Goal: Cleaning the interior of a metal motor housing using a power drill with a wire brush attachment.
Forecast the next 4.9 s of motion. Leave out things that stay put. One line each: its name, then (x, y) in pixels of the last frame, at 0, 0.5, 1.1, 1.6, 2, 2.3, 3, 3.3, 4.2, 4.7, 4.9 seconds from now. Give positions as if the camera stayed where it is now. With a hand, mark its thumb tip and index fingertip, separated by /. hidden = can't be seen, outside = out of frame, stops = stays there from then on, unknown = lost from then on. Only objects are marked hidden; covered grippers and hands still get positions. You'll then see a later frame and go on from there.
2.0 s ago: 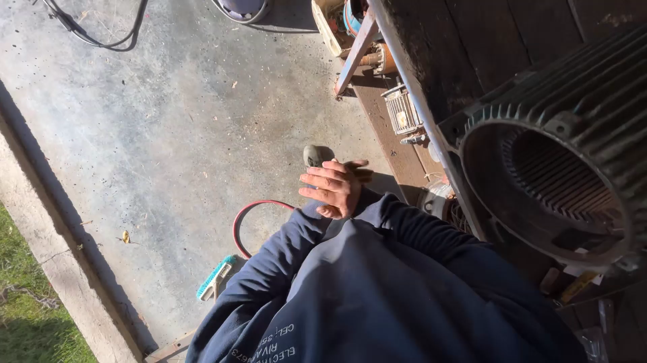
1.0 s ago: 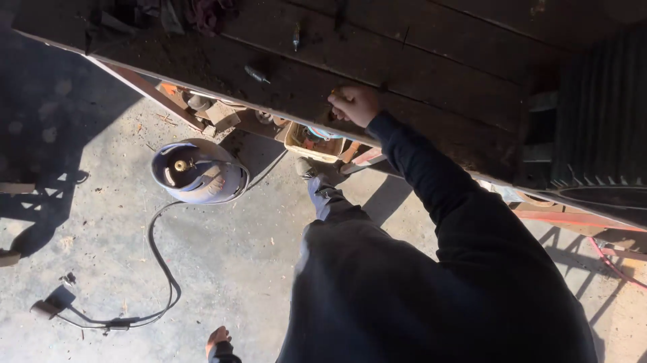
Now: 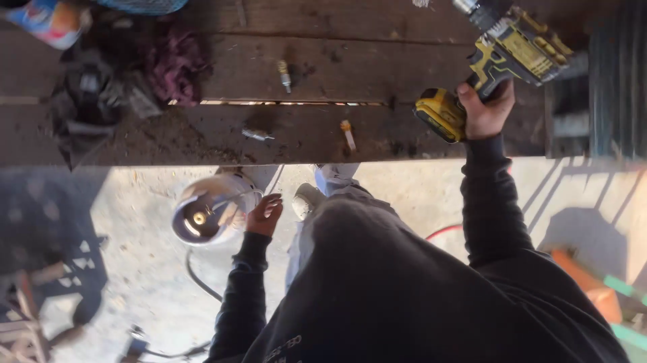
yellow and black cordless drill with wire brush: (511, 52) (491, 265) (577, 293) outside outside outside outside outside outside outside outside
left hand: (280, 207)/(279, 199) (424, 235)/(425, 226) (595, 269)/(574, 260) outside/(639, 209) (636, 189)/(624, 189) (635, 188)/(635, 178) outside outside/(640, 160) outside/(642, 157) outside/(643, 157) outside
right hand: (455, 83)/(477, 74) (474, 269)/(481, 267) (582, 297)/(594, 285) outside outside outside outside outside outside outside outside

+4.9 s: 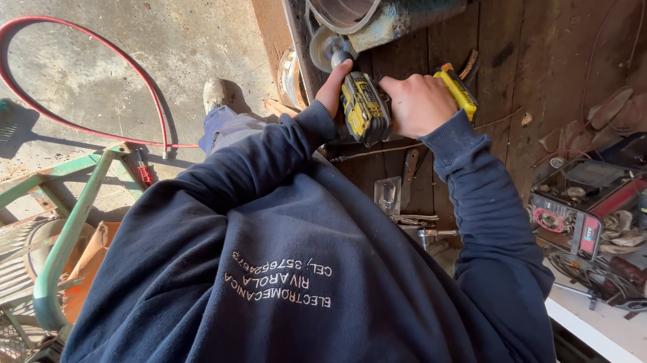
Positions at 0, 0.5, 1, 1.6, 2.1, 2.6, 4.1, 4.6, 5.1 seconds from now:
yellow and black cordless drill with wire brush: (363, 103) (361, 97) (359, 105) (353, 109) (338, 112) (323, 103) (308, 68) stops
left hand: (344, 62)/(361, 81) (342, 56)/(363, 77) (345, 63)/(359, 74) (345, 65)/(355, 82) (328, 58)/(312, 48) (340, 88)/(329, 71) (331, 38)/(325, 22) (331, 38)/(324, 21) (333, 27)/(325, 15)
right hand: (393, 115)/(395, 95) (388, 116)/(388, 93) (389, 104)/(386, 95) (383, 114)/(381, 97) (370, 119)/(368, 97) (343, 110)/(344, 102) (340, 75)/(335, 81) (337, 74)/(333, 81) (335, 67)/(333, 73)

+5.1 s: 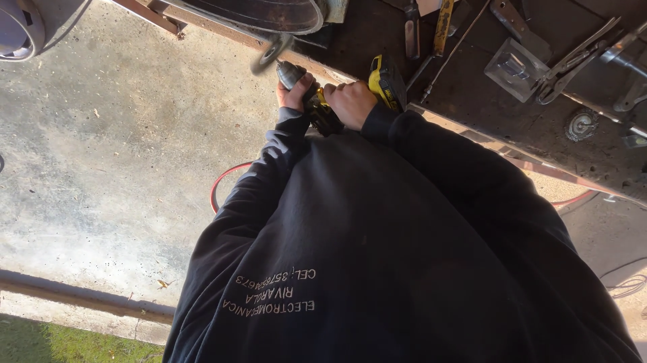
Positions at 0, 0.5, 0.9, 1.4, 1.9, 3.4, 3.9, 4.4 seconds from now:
yellow and black cordless drill with wire brush: (319, 107) (324, 108) (325, 116) (331, 117) (346, 125) (357, 143) (381, 105) (387, 99)
left hand: (308, 76)/(302, 73) (322, 84)/(315, 77) (324, 85)/(316, 82) (330, 89)/(319, 88) (332, 89)/(321, 94) (329, 131)/(317, 121) (393, 139)/(341, 97) (420, 86)/(391, 78)
right hand: (336, 93)/(337, 98) (344, 103)/(347, 98) (346, 105)/(346, 110) (353, 112)/(352, 111) (370, 113)/(354, 102) (376, 162)/(351, 131) (376, 125)/(385, 130) (374, 119)/(365, 127)

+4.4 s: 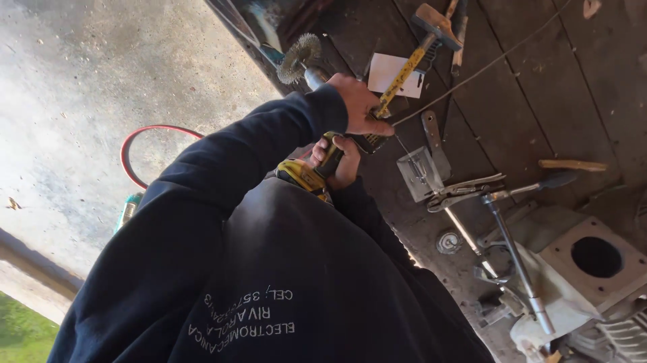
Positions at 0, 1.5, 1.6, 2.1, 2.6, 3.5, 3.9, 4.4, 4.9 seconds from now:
yellow and black cordless drill with wire brush: (359, 129) (353, 85) (354, 85) (359, 78) (358, 79) (357, 79) (344, 88) (353, 113) (322, 155)
left hand: (390, 135)/(371, 113) (371, 120)/(371, 112) (372, 118)/(371, 110) (374, 110)/(371, 101) (375, 95)/(370, 89) (375, 95)/(369, 89) (358, 113)/(351, 105) (343, 138)/(344, 115) (291, 118)/(311, 125)
right hand: (339, 140)/(327, 142) (320, 104)/(335, 93) (321, 103)/(336, 93) (329, 97)/(343, 91) (331, 98)/(345, 88) (329, 97)/(342, 89) (325, 114)/(338, 93) (357, 134)/(358, 118) (355, 176)/(351, 155)

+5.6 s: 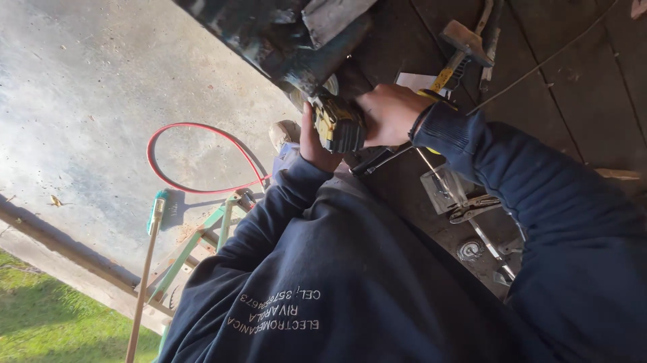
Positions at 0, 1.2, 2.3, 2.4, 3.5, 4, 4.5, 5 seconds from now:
yellow and black cordless drill with wire brush: (339, 121) (397, 170) (349, 172) (343, 172) (455, 186) (497, 79) (464, 86) (483, 80)
left hand: (303, 106)/(341, 100) (373, 144)/(404, 144) (335, 147)/(355, 144) (328, 149)/(347, 145) (444, 163)/(436, 139) (489, 148)/(493, 88) (423, 147)/(443, 92) (445, 135)/(450, 69)
right hand: (358, 144)/(373, 127) (401, 198)/(399, 164) (385, 191)/(376, 149) (381, 189)/(368, 149) (456, 180)/(450, 172) (460, 99)/(456, 104) (442, 105)/(434, 90) (447, 86)/(448, 85)

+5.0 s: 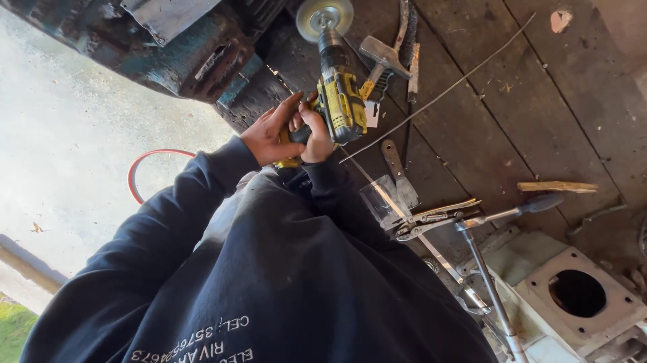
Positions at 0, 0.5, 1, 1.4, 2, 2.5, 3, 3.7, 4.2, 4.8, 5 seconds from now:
yellow and black cordless drill with wire brush: (339, 101) (315, 80) (286, 75) (319, 57) (348, 76) (328, 87) (328, 110) (287, 111) (292, 104) (293, 93) (290, 94)
left hand: (305, 152)/(303, 90) (323, 125)/(298, 68) (300, 121)/(269, 75) (322, 87)/(305, 66) (315, 70)/(352, 68) (299, 65)/(343, 59) (297, 90)/(330, 89) (267, 124)/(279, 75) (305, 126)/(298, 76) (305, 116)/(298, 77) (300, 121)/(293, 80)
right hand: (304, 105)/(307, 105) (302, 91)/(306, 88) (305, 103)/(310, 103) (310, 109)/(317, 109) (338, 77)/(356, 84) (329, 98)/(350, 94) (332, 122)/(348, 104) (306, 141)/(315, 121) (317, 116)/(324, 115) (320, 107)/(326, 109) (315, 105)/(323, 111)

